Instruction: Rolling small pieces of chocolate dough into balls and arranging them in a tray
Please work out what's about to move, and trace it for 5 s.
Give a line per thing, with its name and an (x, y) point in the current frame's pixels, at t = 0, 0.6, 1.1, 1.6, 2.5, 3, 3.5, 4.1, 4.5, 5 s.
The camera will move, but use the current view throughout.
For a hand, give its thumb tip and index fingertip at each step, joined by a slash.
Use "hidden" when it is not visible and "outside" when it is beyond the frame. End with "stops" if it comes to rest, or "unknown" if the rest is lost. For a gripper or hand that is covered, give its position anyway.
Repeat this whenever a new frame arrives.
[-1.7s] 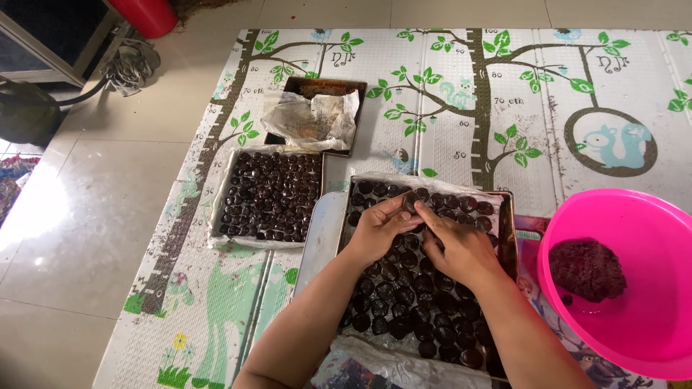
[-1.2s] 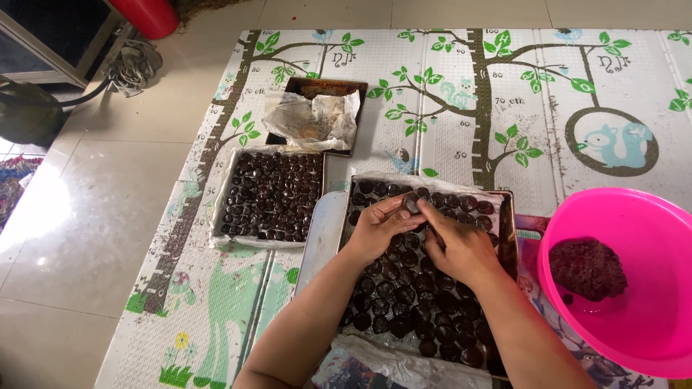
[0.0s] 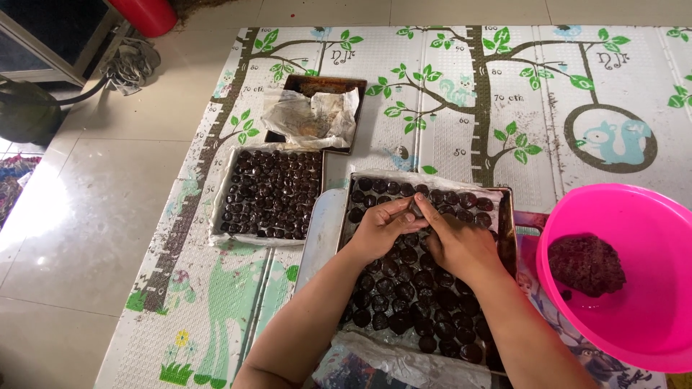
left hand: (413, 214)/(419, 198) (414, 212)/(415, 199) (404, 207)/(410, 198) (409, 214)/(414, 191) (410, 216)/(412, 186) (409, 212)/(413, 191) (414, 213)/(419, 198) (416, 217)/(420, 201) (408, 218)/(417, 194) (414, 231)/(418, 188)
right hand: (437, 234)/(418, 195) (439, 230)/(415, 196) (434, 232)/(419, 193) (436, 229)/(416, 197) (439, 227)/(418, 197) (441, 226)/(425, 195) (439, 227)/(433, 198) (439, 226)/(420, 203) stops

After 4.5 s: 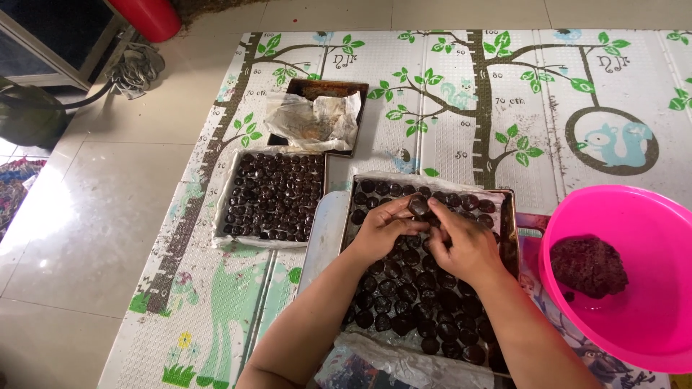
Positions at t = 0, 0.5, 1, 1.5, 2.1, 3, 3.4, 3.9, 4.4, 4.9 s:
small chocolate dough ball: (418, 205) (421, 197) (419, 201) (421, 211) (420, 216) (423, 223) (424, 221) (426, 220) stops
left hand: (409, 218)/(417, 194) (414, 232)/(418, 189) (412, 226)/(416, 191) (415, 226)/(420, 199) (419, 222)/(423, 211) (419, 224)/(419, 217) (422, 226)/(421, 218) (423, 223)/(424, 216) (424, 227)/(420, 208) (423, 223)/(424, 204)
right hand: (438, 228)/(424, 201) (435, 228)/(422, 202) (436, 231)/(432, 197) (435, 232)/(431, 196) (431, 231)/(428, 203) (434, 234)/(435, 207) (435, 231)/(432, 216) (436, 232)/(436, 219) (442, 224)/(441, 213) (441, 223)/(439, 210)

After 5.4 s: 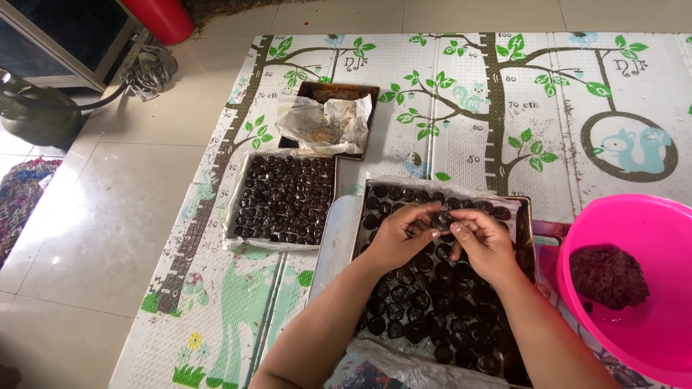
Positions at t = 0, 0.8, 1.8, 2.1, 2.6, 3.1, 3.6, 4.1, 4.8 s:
left hand: (438, 232)/(436, 203) (430, 221)/(434, 199) (433, 224)/(429, 197) (433, 224)/(428, 199) (436, 225)/(434, 207) (435, 229)/(432, 218) (440, 228)/(437, 204) (435, 229)/(421, 185) (438, 227)/(431, 196)

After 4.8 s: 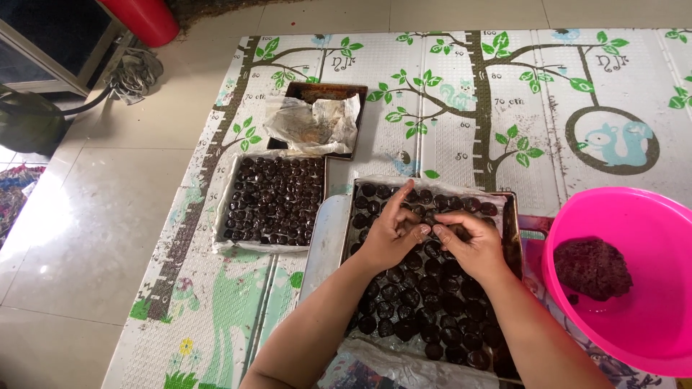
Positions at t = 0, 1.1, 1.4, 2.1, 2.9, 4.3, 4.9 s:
small chocolate dough ball: (428, 219) (431, 217) (427, 218) (429, 216) (426, 220) (430, 217) (407, 216)
right hand: (440, 226)/(444, 215) (440, 227)/(444, 208) (436, 230)/(446, 203) (438, 228)/(439, 217) (432, 233)/(443, 203) (439, 229)/(440, 207) (468, 218)/(473, 204)

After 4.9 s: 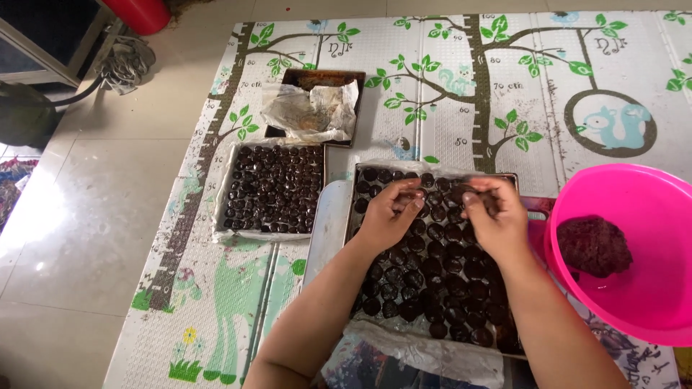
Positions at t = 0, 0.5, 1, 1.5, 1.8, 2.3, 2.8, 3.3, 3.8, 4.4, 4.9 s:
small chocolate dough ball: (410, 198) (409, 208) (406, 210) (406, 207) (407, 208) (406, 205) (407, 206) (405, 204) (403, 204) (398, 203) (391, 203)
left hand: (419, 200)/(418, 182) (421, 214)/(421, 193) (419, 212)/(420, 193) (419, 212)/(421, 191) (419, 212)/(420, 191) (420, 213)/(419, 193) (419, 211)/(418, 192) (418, 211)/(417, 191) (415, 210)/(414, 191) (410, 208)/(410, 189) (405, 209)/(403, 187)
right hand: (469, 198)/(474, 184) (478, 291)/(477, 269) (468, 246)/(502, 205) (431, 287)/(447, 241) outside/(373, 343) outside (630, 282)/(610, 245) (592, 263)/(601, 241) (619, 244)/(612, 234) (574, 269)/(557, 274) (445, 354)/(447, 340)

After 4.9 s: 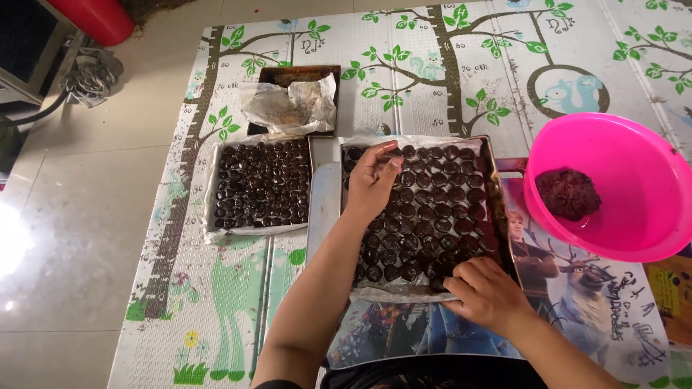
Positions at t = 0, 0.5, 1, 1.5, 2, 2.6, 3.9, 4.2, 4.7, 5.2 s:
small chocolate dough ball: (385, 162) (423, 209) hidden hidden hidden hidden (384, 158) (396, 155) (435, 165) (436, 167)
left hand: (398, 165)/(394, 146) (432, 207)/(437, 184) (391, 192)/(432, 207) (411, 197)/(472, 221) (383, 210)/(468, 198) (396, 194)/(472, 169) (381, 154)/(391, 148) (405, 159)/(404, 144) (436, 168)/(434, 159) (434, 170)/(432, 163)
right hand: (448, 299)/(449, 283) (471, 249)/(458, 234) (427, 329)/(423, 212) (431, 293)/(438, 189) (420, 285)/(440, 189) (446, 339)/(440, 217) (452, 224)/(465, 182) (439, 194)/(453, 156) (435, 180)/(435, 151) (435, 181)/(432, 157)

